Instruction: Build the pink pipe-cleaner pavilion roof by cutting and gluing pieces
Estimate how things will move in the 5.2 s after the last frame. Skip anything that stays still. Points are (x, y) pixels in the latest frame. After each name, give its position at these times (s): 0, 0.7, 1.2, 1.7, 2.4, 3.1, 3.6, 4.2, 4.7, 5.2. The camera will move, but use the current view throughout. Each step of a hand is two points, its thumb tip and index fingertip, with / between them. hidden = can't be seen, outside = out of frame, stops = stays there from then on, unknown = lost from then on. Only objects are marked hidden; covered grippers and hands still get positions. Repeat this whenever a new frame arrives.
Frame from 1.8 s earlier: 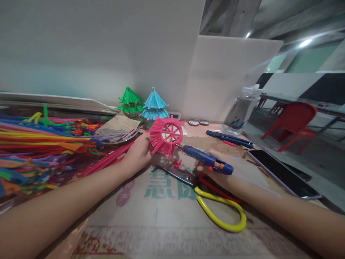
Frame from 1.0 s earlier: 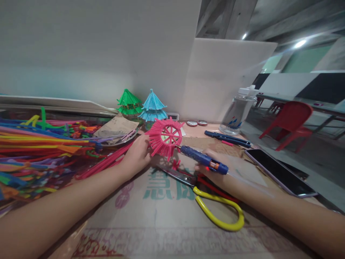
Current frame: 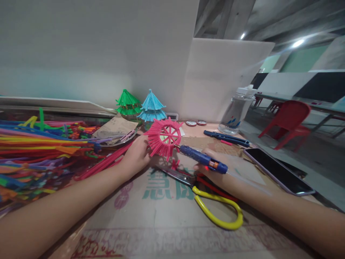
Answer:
blue hot glue gun: (202, 159) (202, 159) (202, 159) (202, 159) (202, 158) (203, 159) (201, 159) (202, 159) (200, 160) (193, 122)
right hand: (195, 166)/(200, 167) (195, 165)/(200, 166) (195, 166)/(201, 166) (194, 165)/(197, 164) (194, 165)/(201, 166) (196, 165)/(200, 165) (194, 165)/(198, 165) (195, 165)/(199, 165) (193, 166)/(197, 165) (191, 127)/(194, 129)

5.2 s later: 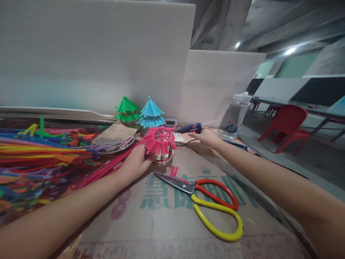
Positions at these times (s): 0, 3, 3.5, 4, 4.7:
short pink pipe-cleaner piece: (176, 171) (176, 171) (174, 171) (176, 151) (177, 152)

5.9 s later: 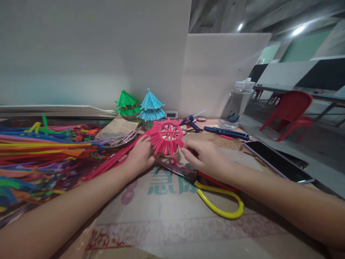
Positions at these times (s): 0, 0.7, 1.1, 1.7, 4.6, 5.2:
left hand: (160, 152)/(161, 147) (160, 153)/(162, 148) (160, 153)/(162, 146) (162, 152)/(164, 144) stops
right hand: (183, 151)/(188, 157) (182, 150)/(187, 156) (182, 150)/(187, 156) (182, 153)/(175, 140) (198, 140)/(188, 124) (181, 158)/(172, 145)

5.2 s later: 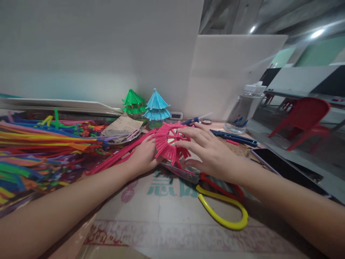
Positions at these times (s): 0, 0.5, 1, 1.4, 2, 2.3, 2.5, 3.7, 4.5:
pink pipe-cleaner pavilion: (171, 142) (171, 142) (170, 140) (169, 140) (168, 139) (170, 140) (170, 140) (171, 142) (165, 134)
left hand: (165, 155)/(169, 145) (165, 155)/(168, 146) (163, 151)/(164, 143) (164, 150)/(165, 142) (162, 150)/(167, 142) (162, 152)/(168, 142) (162, 151)/(169, 143) (161, 153)/(167, 146) (164, 145)/(166, 147)
right hand: (184, 160)/(176, 146) (185, 154)/(179, 146) (192, 142)/(190, 136) (194, 140)/(198, 151) (190, 137)/(186, 146) (186, 142)/(188, 153) (199, 129)/(196, 137) (184, 147)/(186, 152) (187, 146)/(194, 149)

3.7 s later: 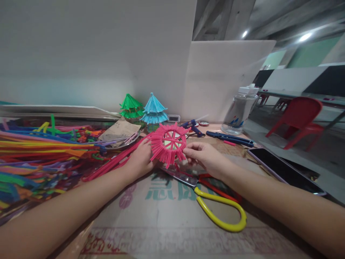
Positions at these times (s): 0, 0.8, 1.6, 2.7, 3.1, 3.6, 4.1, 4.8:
pink pipe-cleaner pavilion: (169, 145) (163, 137) (165, 141) stops
left hand: (159, 157)/(164, 149) (162, 148)/(164, 150) (160, 151)/(162, 145) (161, 152)/(165, 144) (160, 155)/(164, 148) unknown
right hand: (181, 150)/(183, 154) (184, 148)/(191, 151) (183, 146)/(182, 149) (179, 151)/(183, 157) (176, 159)/(175, 159) (177, 158)/(179, 161) (201, 128)/(204, 140) (193, 137)/(195, 140)

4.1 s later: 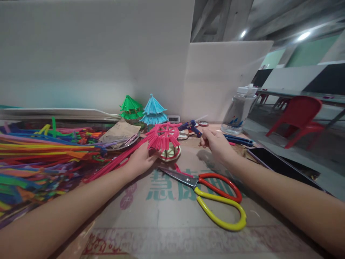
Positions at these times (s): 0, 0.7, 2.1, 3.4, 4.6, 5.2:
left hand: (161, 151)/(164, 143) (161, 153)/(160, 146) (164, 150)/(163, 152) (164, 155)/(158, 158) (163, 154)/(157, 158) (165, 157)/(164, 152)
right hand: (200, 128)/(203, 141) (193, 138)/(194, 141) (191, 136)/(191, 141) (199, 129)/(196, 134) (182, 153)/(177, 151) (176, 159)/(176, 160)

